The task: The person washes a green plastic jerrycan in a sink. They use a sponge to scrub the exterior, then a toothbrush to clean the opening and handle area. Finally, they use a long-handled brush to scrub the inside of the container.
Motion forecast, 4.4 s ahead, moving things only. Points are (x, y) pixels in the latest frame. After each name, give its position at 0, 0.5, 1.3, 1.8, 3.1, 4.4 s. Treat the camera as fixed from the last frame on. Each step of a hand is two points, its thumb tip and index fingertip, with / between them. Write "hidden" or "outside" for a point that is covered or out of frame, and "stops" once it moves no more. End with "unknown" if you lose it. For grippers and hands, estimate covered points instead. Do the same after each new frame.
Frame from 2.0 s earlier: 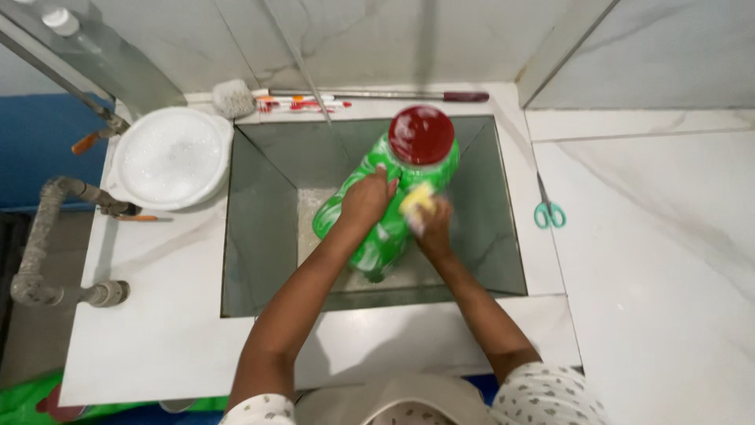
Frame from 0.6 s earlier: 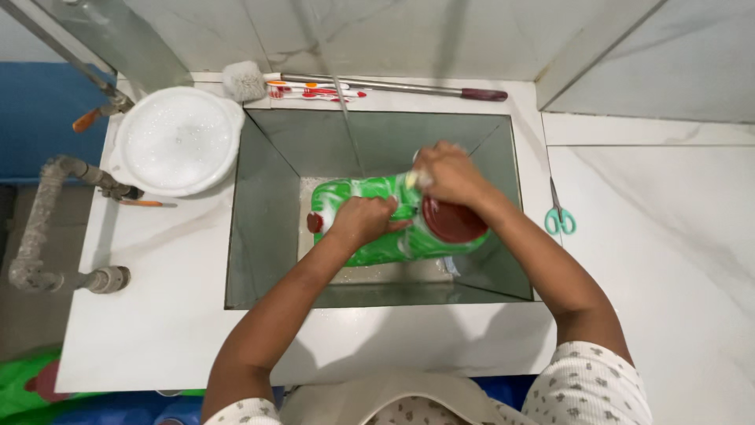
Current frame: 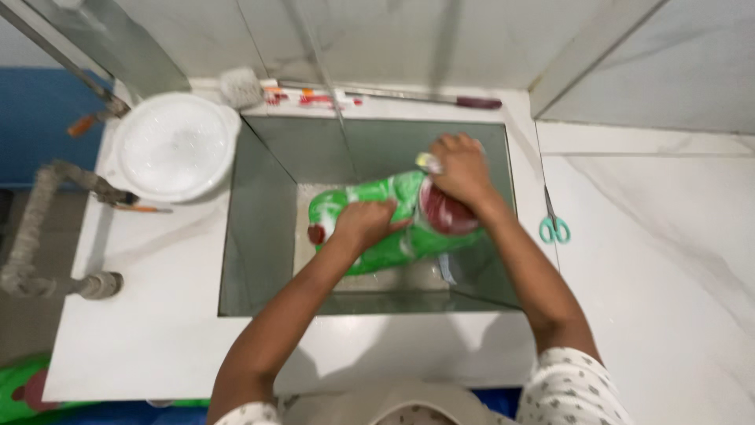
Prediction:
green plastic jerrycan: (395, 224) (350, 234) (331, 216) (326, 220) (367, 225) (332, 241)
yellow sponge: (427, 162) (418, 184) (399, 190) (358, 188) (429, 186) (323, 182)
large red screw cap: (448, 208) (349, 202) (265, 163) (265, 167) (285, 244) (279, 286)
small red spout cap: (316, 234) (293, 256) (263, 284) (265, 286) (397, 160) (264, 175)
left hand: (406, 225)/(384, 212) (319, 238)/(296, 231) (267, 207)/(262, 226) (270, 205)/(264, 225) (376, 191)/(356, 180) (266, 197)/(260, 207)
right hand: (432, 174)/(426, 157) (411, 182)/(405, 183) (389, 205)/(398, 191) (355, 202)/(362, 184) (436, 188)/(427, 189) (330, 201)/(329, 184)

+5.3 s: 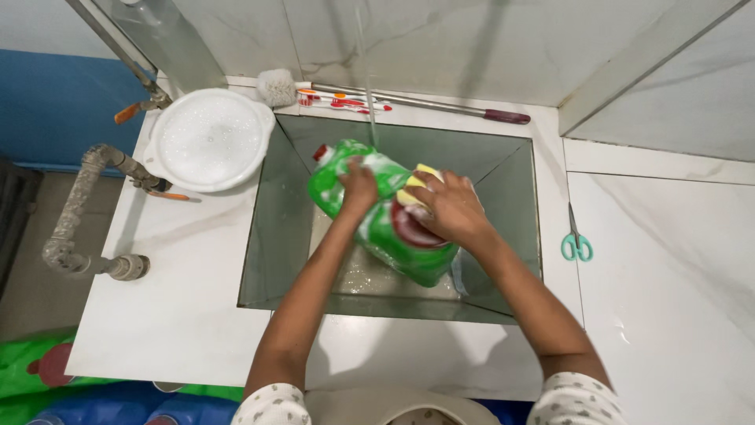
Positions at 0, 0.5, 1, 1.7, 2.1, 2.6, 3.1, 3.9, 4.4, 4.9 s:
green plastic jerrycan: (387, 215) (431, 214) (413, 227) (375, 221) (378, 219) (368, 210) (370, 230) (398, 195) (389, 190) (373, 200)
yellow sponge: (419, 184) (492, 141) (457, 168) (407, 206) (211, 145) stops
large red screw cap: (418, 224) (488, 178) (464, 202) (398, 162) (403, 164) (330, 143) (381, 164) (441, 141) (427, 131) (390, 139)
small red spout cap: (322, 153) (376, 230) (335, 239) hidden hidden (337, 264) (332, 227) (322, 163) (312, 156) (287, 206)
left hand: (362, 169)/(358, 158) (455, 209)/(437, 196) (417, 226)/(395, 216) (367, 212)/(347, 205) (368, 215)/(352, 210) (341, 194)/(328, 203) (359, 213)/(343, 208) (388, 159)/(386, 135) (368, 149)/(374, 130) (350, 172)/(340, 159)
right hand: (417, 213)/(411, 187) (492, 158)/(486, 137) (429, 173)/(429, 171) (409, 222)/(409, 207) (259, 145)/(252, 122) (379, 105)/(375, 112) (370, 92)/(364, 99) (373, 100)/(364, 104) stops

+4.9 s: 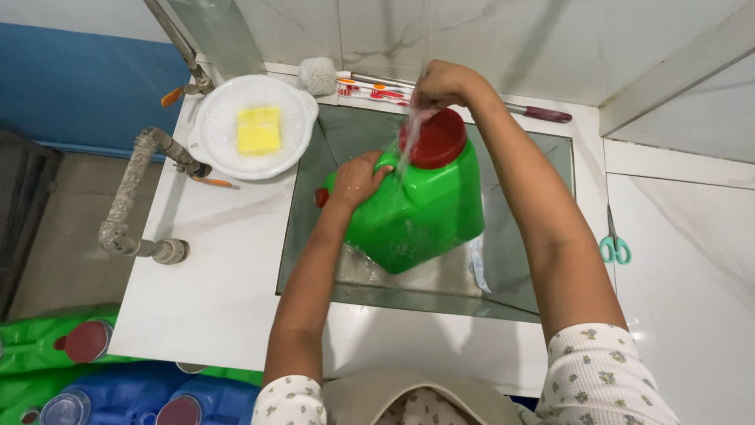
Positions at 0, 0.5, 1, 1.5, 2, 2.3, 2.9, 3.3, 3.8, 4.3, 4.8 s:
green plastic jerrycan: (410, 198) (379, 215) (417, 195) (432, 197) (439, 208) (445, 214) (441, 216) (398, 248) (399, 254) stops
large red screw cap: (433, 138) (335, 157) (453, 146) (506, 151) (493, 133) (517, 191) (513, 207) (479, 171) (399, 172) (418, 146) (403, 143)
small red spout cap: (322, 197) (323, 276) (334, 167) (364, 153) (369, 180) (372, 196) (367, 194) (312, 234) (307, 246) (302, 261) (302, 261)
left hand: (390, 168)/(379, 154) (335, 197)/(323, 207) (409, 163)/(393, 149) (442, 164)/(433, 145) (446, 182)/(445, 171) (440, 188)/(441, 182) (435, 195)/(437, 187) (366, 259)/(368, 246) (391, 196)/(379, 181) (426, 119)/(426, 120) (405, 175)/(406, 169)
right hand: (420, 97)/(413, 103) (419, 105)/(416, 112) (418, 94)/(412, 100) (410, 88)/(405, 96) (454, 137)/(491, 107) (471, 200)/(478, 203) (490, 231)/(474, 176) (503, 165)/(502, 142) (402, 136)/(395, 144) (419, 97)/(412, 105) (415, 109)/(407, 113)

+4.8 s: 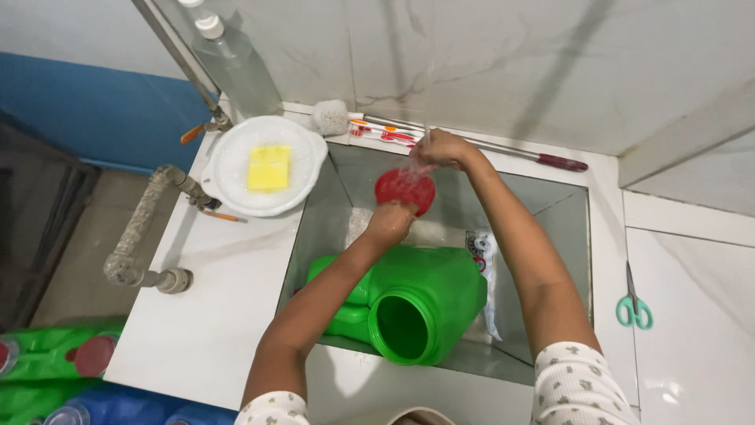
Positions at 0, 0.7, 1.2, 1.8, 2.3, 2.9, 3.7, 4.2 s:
green plastic jerrycan: (403, 297) (403, 297) (421, 272) (442, 253) (446, 254) (453, 254) (450, 252) (435, 253)
large red screw cap: (405, 191) (251, 269) (264, 271) stops
small red spout cap: (295, 305) (295, 305) (336, 280) (367, 255) (372, 250) (384, 244) (379, 252) (359, 263)
red and white toothbrush: hidden (453, 194) (497, 222) (488, 267) (482, 249) (483, 233) (490, 254) (473, 243)
left hand: (410, 218)/(412, 212) (281, 290)/(272, 267) (410, 263)/(393, 248) (449, 227)/(433, 217) (447, 233)/(435, 219) (460, 245)/(450, 229) (454, 232)/(443, 220) (432, 228)/(418, 220)
right hand: (422, 154)/(415, 157) (478, 206)/(476, 200) (511, 251)/(506, 226) (503, 309)/(496, 274) (494, 285)/(489, 248) (491, 272)/(493, 238) (501, 299)/(496, 257) (497, 277)/(479, 242)

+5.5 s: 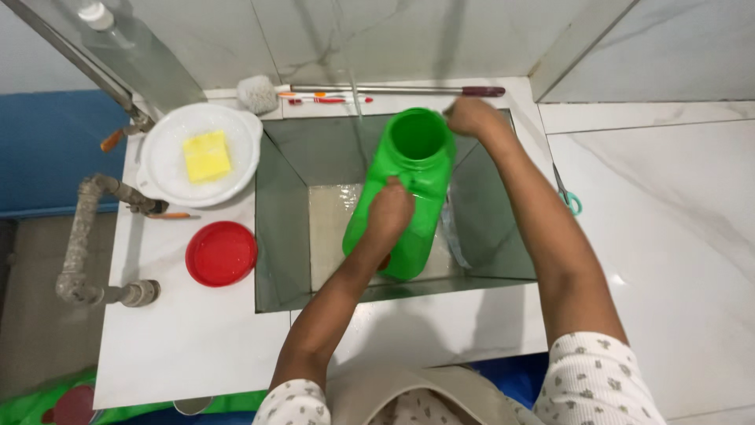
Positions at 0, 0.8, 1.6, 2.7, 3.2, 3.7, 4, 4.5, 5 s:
green plastic jerrycan: (401, 195) (402, 203) (397, 223) (369, 193) (362, 202) (390, 190) (385, 193) (392, 196) (403, 215)
small red spout cap: hidden (321, 212) (314, 207) hidden (330, 257) (311, 152) (306, 154) (342, 138) (334, 176)
red and white toothbrush: hidden (461, 198) (464, 190) hidden (223, 177) stops
left hand: (406, 196)/(393, 190) (388, 186)/(388, 173) (377, 223)/(374, 209) (352, 188)/(343, 191) (336, 184)/(321, 186) (388, 147)/(370, 124) (381, 151)/(369, 136) (412, 164)/(409, 137) (402, 216)/(400, 185)
right hand: (451, 124)/(447, 120) (490, 224)/(464, 197) (490, 202)/(469, 192) (227, 174)/(226, 153) (352, 108)/(355, 114) (347, 100)/(344, 108) (344, 103)/(343, 111) (345, 94)/(343, 102) (377, 153)/(384, 156)

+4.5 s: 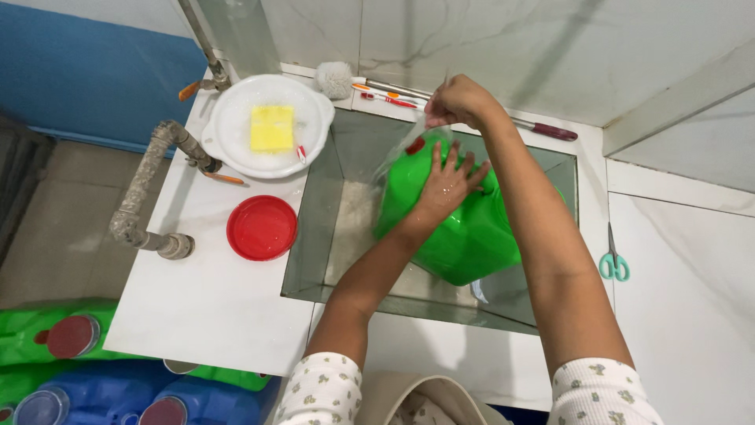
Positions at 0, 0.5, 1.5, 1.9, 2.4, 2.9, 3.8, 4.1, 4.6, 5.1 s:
green plastic jerrycan: (448, 215) (458, 239) (483, 281) (491, 276) (491, 281) (499, 289) (515, 284) (505, 290) (510, 288) (499, 293)
small red spout cap: (414, 144) (399, 180) hidden hidden hidden hidden (456, 267) (434, 266) hidden hidden
red and white toothbrush: (301, 151) (301, 151) (293, 156) (372, 176) (460, 198) (488, 226) (514, 218) (583, 240) (589, 254) (611, 289)
teal-handled scissors: (612, 259) (612, 259) (612, 259) (612, 259) (612, 259) (612, 259) (612, 259) (612, 259) (595, 234) (633, 244)
left hand: (477, 189)/(483, 162) (456, 239)/(464, 209) (448, 277)/(447, 266) (465, 276)/(462, 268) (455, 293)/(443, 287) (453, 269)/(441, 270) (462, 290)/(441, 258) (443, 270)/(433, 263) (441, 288)/(449, 268) (442, 300)/(440, 273)
right hand: (433, 103)/(429, 109) (449, 169)/(451, 173) (302, 165)/(304, 148) (306, 126)/(305, 123) (478, 218)/(481, 226) (492, 255)/(497, 253) (515, 250)/(514, 248) (592, 268)/(592, 262) (594, 248)/(603, 253) (617, 261)/(620, 250)

